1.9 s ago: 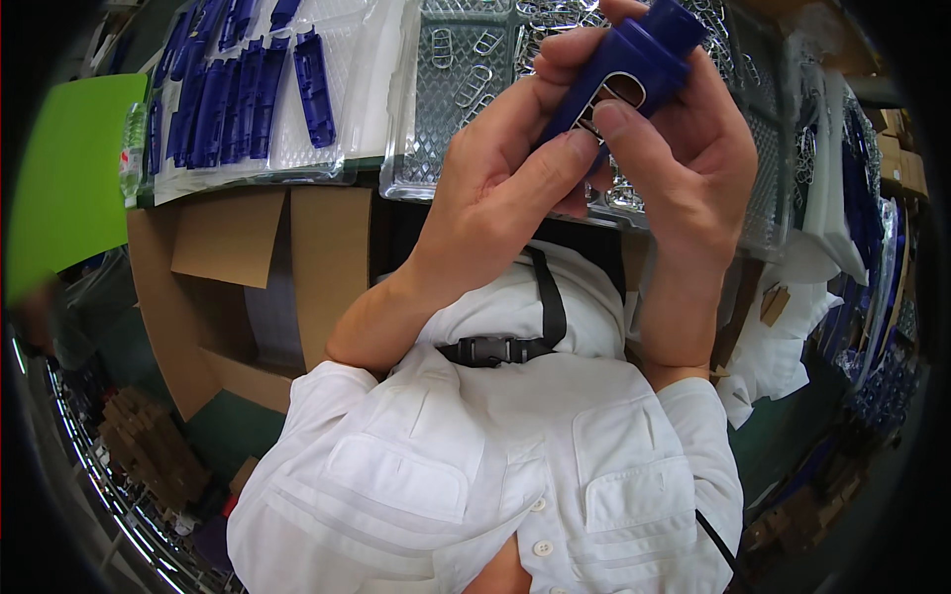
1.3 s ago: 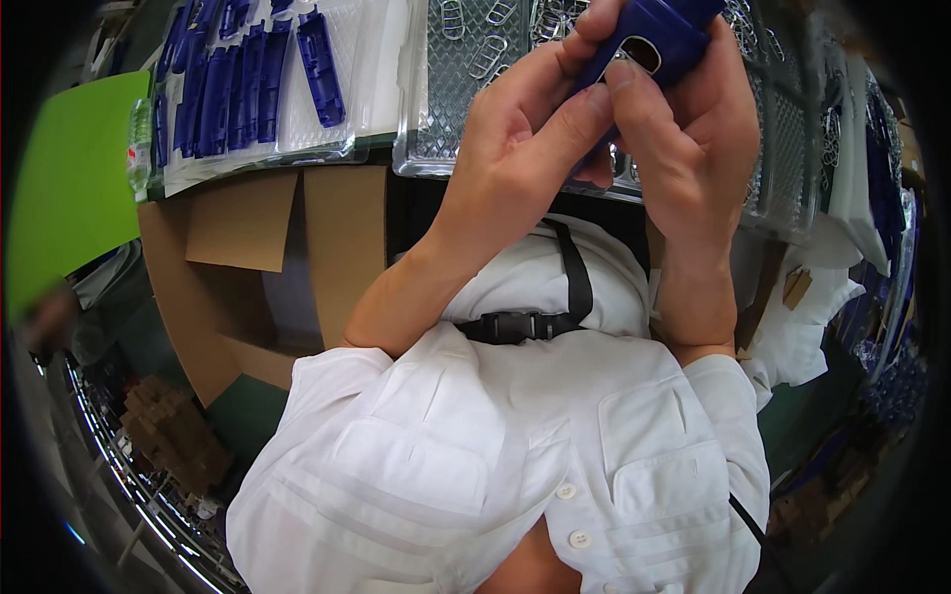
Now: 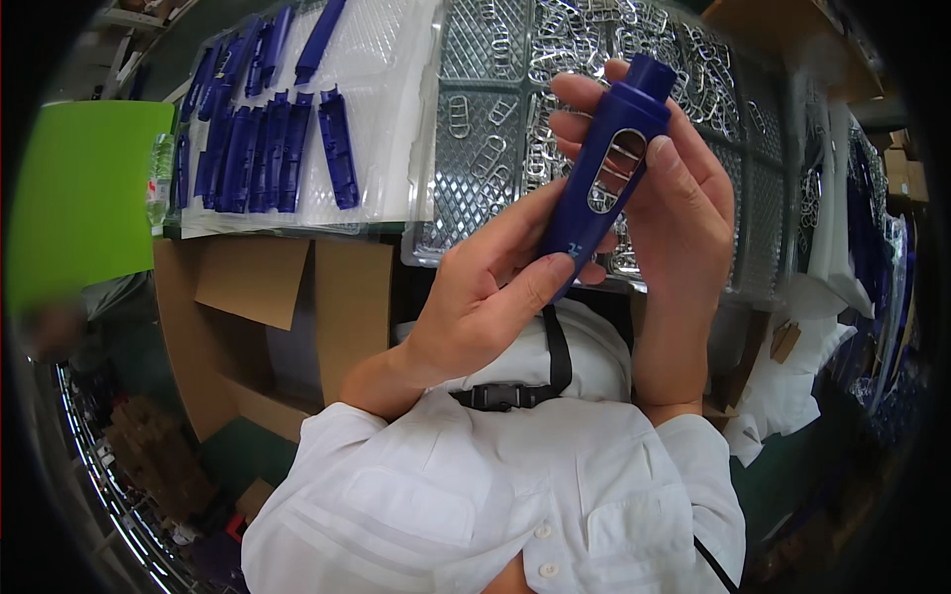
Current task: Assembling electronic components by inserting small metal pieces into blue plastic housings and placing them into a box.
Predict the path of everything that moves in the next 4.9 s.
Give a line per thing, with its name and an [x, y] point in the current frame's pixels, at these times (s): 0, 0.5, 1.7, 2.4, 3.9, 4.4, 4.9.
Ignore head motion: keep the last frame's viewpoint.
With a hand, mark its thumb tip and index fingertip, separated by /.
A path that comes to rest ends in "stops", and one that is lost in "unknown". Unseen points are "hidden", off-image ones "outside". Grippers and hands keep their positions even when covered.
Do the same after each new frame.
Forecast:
blue plastic housing: [606, 175] outside hidden hidden hidden hidden hidden
silver oval metal insert: [617, 171] outside hidden hidden hidden hidden hidden
blue plastic housing: hidden hidden hidden hidden [295, 343] [477, 253] [554, 258]
silver oval metal insert: hidden hidden hidden hidden hidden [678, 266] [673, 212]
left hand: [567, 262]/[571, 172] [376, 122]/[362, 22] [148, 223]/[136, 195] [229, 264]/[239, 251] [285, 372]/[297, 347] [442, 290]/[519, 246] [535, 267]/[572, 240]
right hand: [668, 134]/[606, 69] [583, 245]/[569, 166] [680, 250]/[678, 218] [673, 191]/[672, 167] [714, 207]/[704, 197] [690, 261]/[686, 231] [675, 220]/[676, 208]

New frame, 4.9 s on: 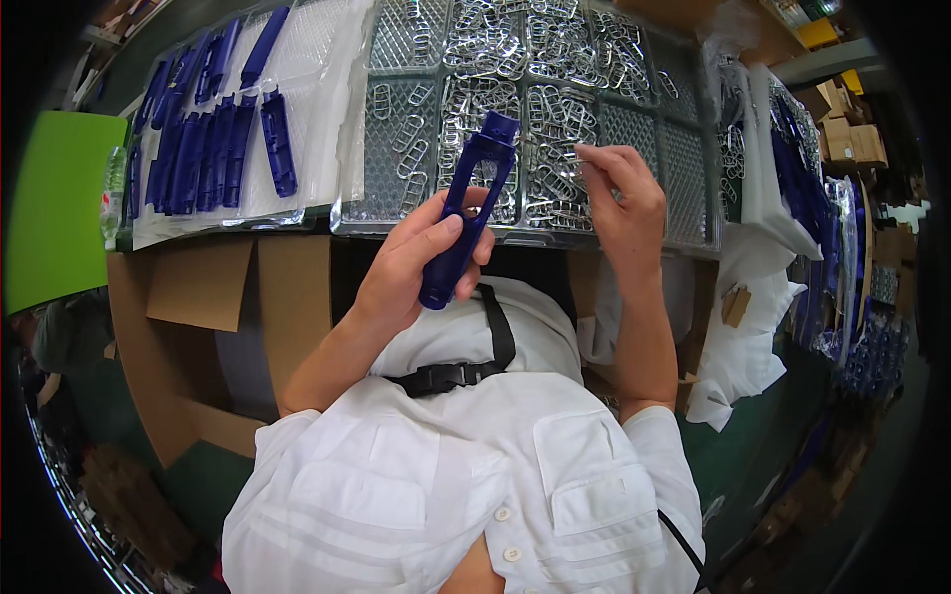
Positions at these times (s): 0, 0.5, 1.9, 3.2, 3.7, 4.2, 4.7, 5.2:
blue plastic housing: [470, 208] [463, 200] [497, 203] [505, 234] [515, 233] [511, 222] outside hidden
silver oval metal insert: [582, 160] [596, 149] [492, 210] [503, 220] [524, 228] [520, 218] hidden hidden
left hand: [450, 214]/[486, 194] [422, 194]/[476, 186] [484, 246]/[500, 212] [475, 268]/[487, 215] [502, 288]/[481, 216] [496, 277]/[475, 208] outside [170, 354]/[159, 353]
right hand: [586, 167]/[585, 156] [589, 161]/[586, 133] [516, 192]/[526, 187] [541, 218]/[526, 167] [558, 227]/[531, 146] [558, 216]/[526, 134] [601, 230]/[586, 169] [562, 279]/[538, 240]

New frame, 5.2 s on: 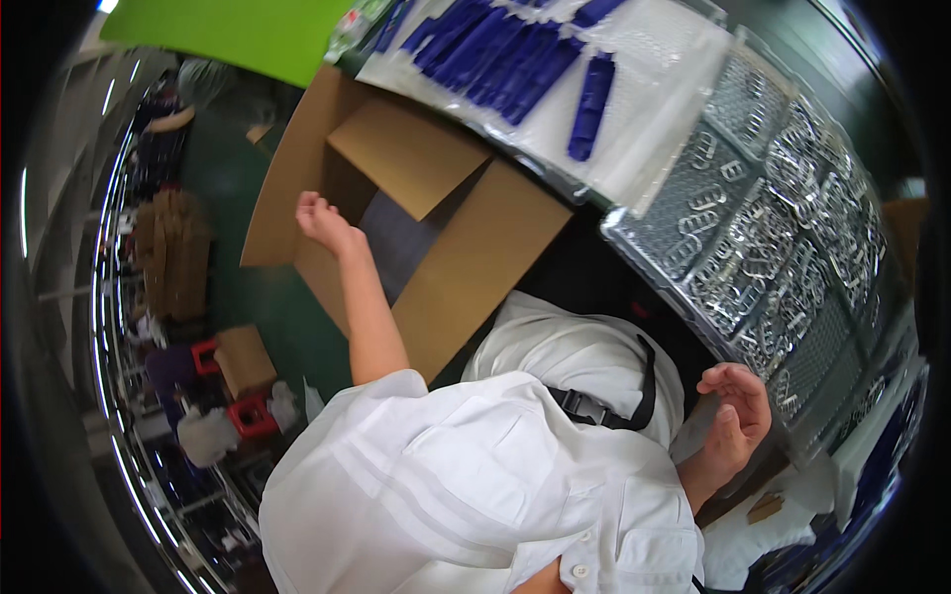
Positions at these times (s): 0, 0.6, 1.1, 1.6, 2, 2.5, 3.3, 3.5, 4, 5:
blue plastic housing: hidden hidden hidden [388, 224] [342, 244] [574, 315] [682, 323] [687, 334] [684, 344] [699, 335]
silver oval metal insert: hidden hidden hidden hidden hidden [768, 297] [760, 389] [731, 360] [707, 348] [715, 347]
white foam sheet: [394, 238] [394, 238] [368, 243] [388, 253] stops
left hand: [322, 196]/[311, 188] [428, 241]/[424, 233] [428, 247]/[426, 237] [378, 233]/[370, 205] [331, 232]/[335, 219] [593, 275]/[645, 301] [692, 315]/[728, 318] [696, 329]/[726, 323] [673, 352]/[715, 344] [701, 357]/[699, 361]
right hand: [729, 410]/[734, 366] [664, 361]/[664, 323] [686, 354]/[684, 319] [705, 340]/[702, 307] [740, 354]/[748, 323] [766, 307]/[778, 291] [775, 391]/[796, 374] [746, 374]/[759, 360] [731, 345]/[740, 341] [719, 354]/[726, 326]

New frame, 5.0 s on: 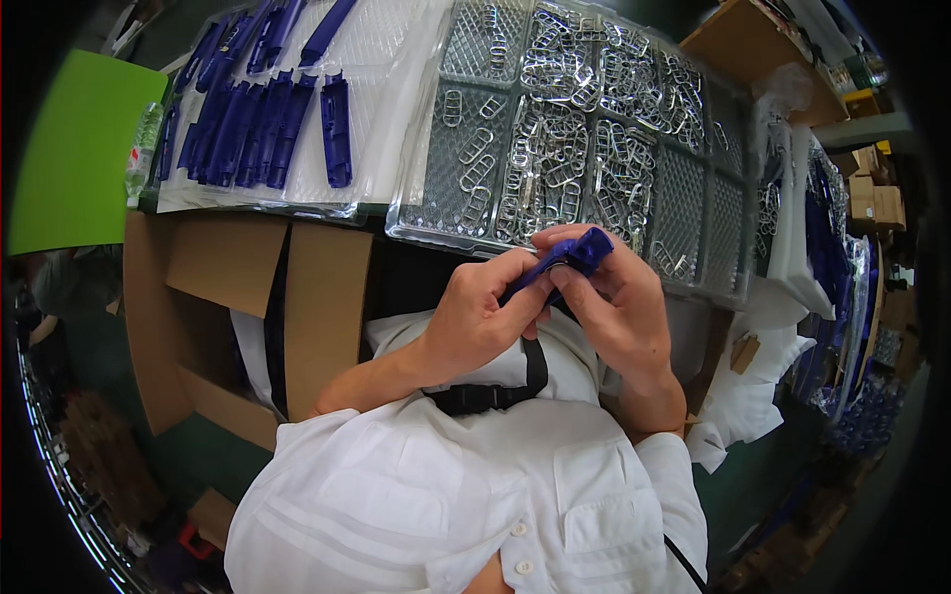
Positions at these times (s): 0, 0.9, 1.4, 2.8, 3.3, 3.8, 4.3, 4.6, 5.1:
blue plastic housing: [557, 264] [569, 269] [568, 265] outside stops
silver oval metal insert: [556, 267] [573, 266] [585, 260] hidden hidden hidden hidden hidden hidden
white foam sheet: [253, 353] [253, 353] [253, 353] [253, 353] [253, 332] [265, 342] [127, 304] [666, 379] [704, 378]
left hand: [548, 284]/[551, 288] [541, 307]/[547, 236] [552, 302]/[549, 239] [207, 337]/[198, 331] [283, 328]/[246, 340] [263, 302]/[257, 310] [118, 339]/[108, 313] [556, 362]/[598, 321] [151, 567]/[182, 579]
right hand: [560, 271]/[551, 242] [622, 287]/[596, 188] [632, 264]/[599, 176] [600, 324]/[575, 284] [500, 328]/[484, 296] [497, 320]/[481, 292] [448, 380]/[408, 277] [650, 346]/[656, 308] [669, 415]/[674, 412]

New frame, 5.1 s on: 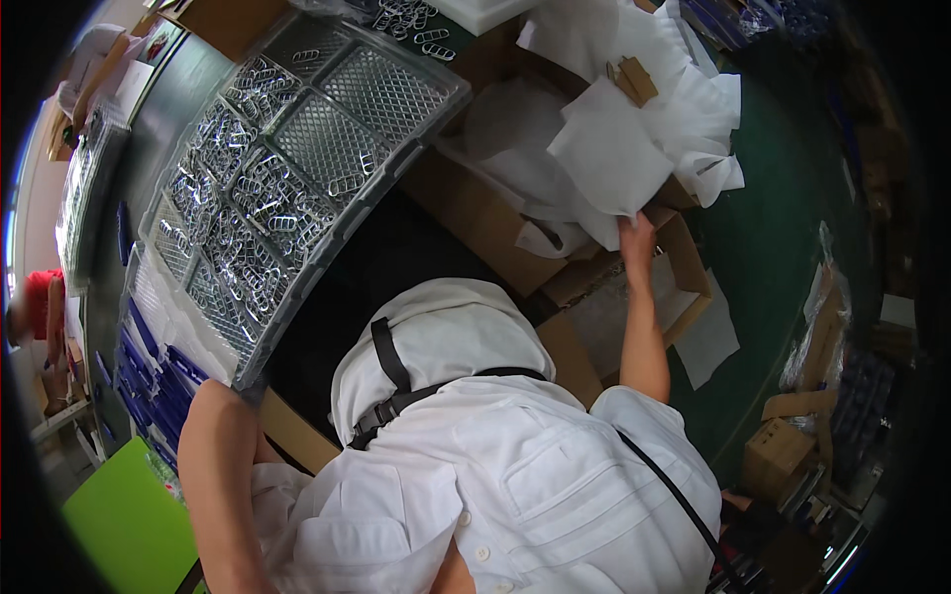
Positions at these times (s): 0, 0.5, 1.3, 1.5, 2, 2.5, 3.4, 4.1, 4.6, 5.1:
white foam sheet: [609, 148] [544, 175] [552, 165] [523, 169] hidden hidden hidden hidden hidden hidden
blue plastic housing: hidden hidden hidden hidden hidden hidden hidden hidden [208, 482] [228, 271]
silver oval metal insert: hidden hidden hidden hidden hidden hidden hidden [253, 177] [260, 213] [304, 220]
right hand: [620, 210]/[625, 201] [570, 205]/[584, 192] [574, 189]/[572, 180] [550, 146]/[546, 128] [274, 195]/[257, 197] [273, 155]/[274, 141] [274, 167]/[270, 166] [264, 170]/[253, 169] [260, 182]/[251, 178] [307, 202]/[295, 186]

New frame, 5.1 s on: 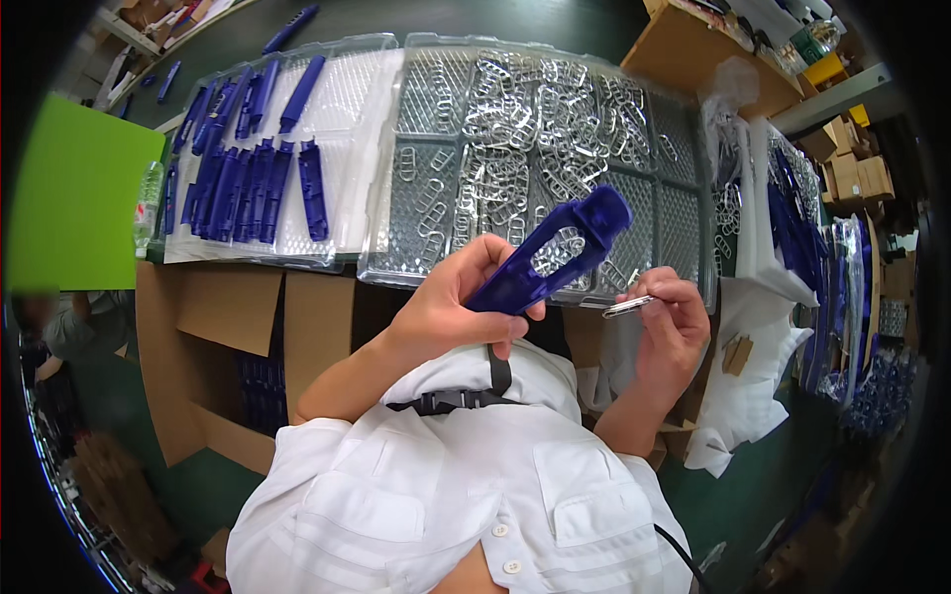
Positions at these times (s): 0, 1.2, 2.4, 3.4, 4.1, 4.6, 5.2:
blue plastic housing: [547, 255] [533, 283] [535, 259] [513, 253] hidden hidden hidden
silver oval metal insert: [627, 306] [533, 275] hidden [519, 251] hidden hidden hidden
left hand: [526, 314]/[528, 267] [515, 300]/[540, 280] [523, 283]/[522, 269] [493, 286]/[485, 229] [139, 297]/[126, 277] [280, 375]/[279, 372] [293, 355]/[290, 352]
right hand: [643, 304]/[651, 287] [560, 256]/[564, 249] [538, 259]/[552, 229] [585, 243]/[601, 214] [608, 219]/[606, 197] [588, 181]/[578, 161] [600, 185]/[591, 169]

